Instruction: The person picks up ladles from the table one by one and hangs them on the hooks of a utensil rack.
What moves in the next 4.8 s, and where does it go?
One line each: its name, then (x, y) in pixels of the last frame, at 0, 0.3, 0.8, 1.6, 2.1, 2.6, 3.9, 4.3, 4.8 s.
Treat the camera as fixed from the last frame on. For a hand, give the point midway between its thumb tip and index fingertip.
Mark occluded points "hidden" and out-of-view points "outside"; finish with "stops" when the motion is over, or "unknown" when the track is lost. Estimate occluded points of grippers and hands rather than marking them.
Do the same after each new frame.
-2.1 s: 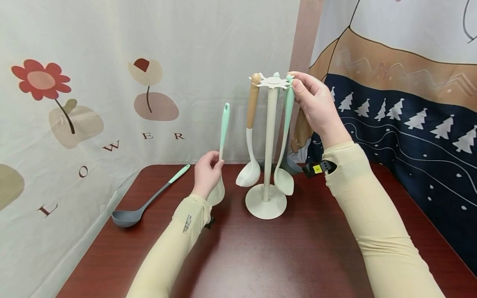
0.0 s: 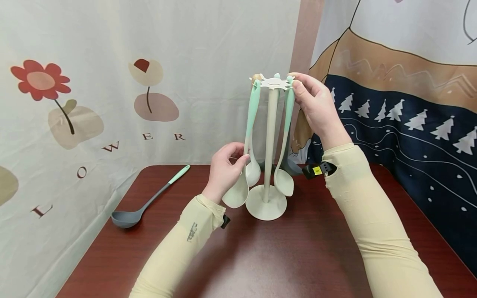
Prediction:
dark gray ladle with mint handle: (151, 200) (151, 200) (151, 200) (151, 200) (151, 200) (151, 200) (152, 198) (155, 197) (168, 190)
left hand: (242, 153) (245, 154) (236, 151) (204, 157) (189, 163) (175, 170) (154, 197) (153, 196) (164, 189)

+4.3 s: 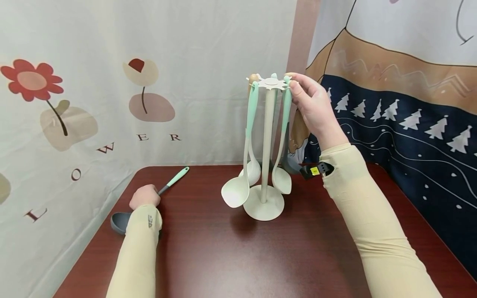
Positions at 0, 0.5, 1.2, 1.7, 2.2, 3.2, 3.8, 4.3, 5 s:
dark gray ladle with mint handle: (151, 199) (164, 192) (185, 182) (195, 176) (199, 165) (220, 149) (247, 155) (256, 158) (264, 157)
left hand: (149, 197) (160, 191) (181, 181) (187, 178) (192, 167) (214, 158) (242, 163) (249, 166) (256, 165)

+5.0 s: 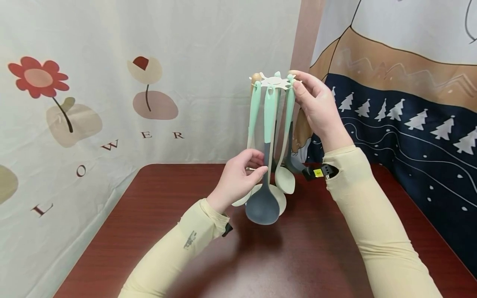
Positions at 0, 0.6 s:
right hand: (286, 78) (292, 89)

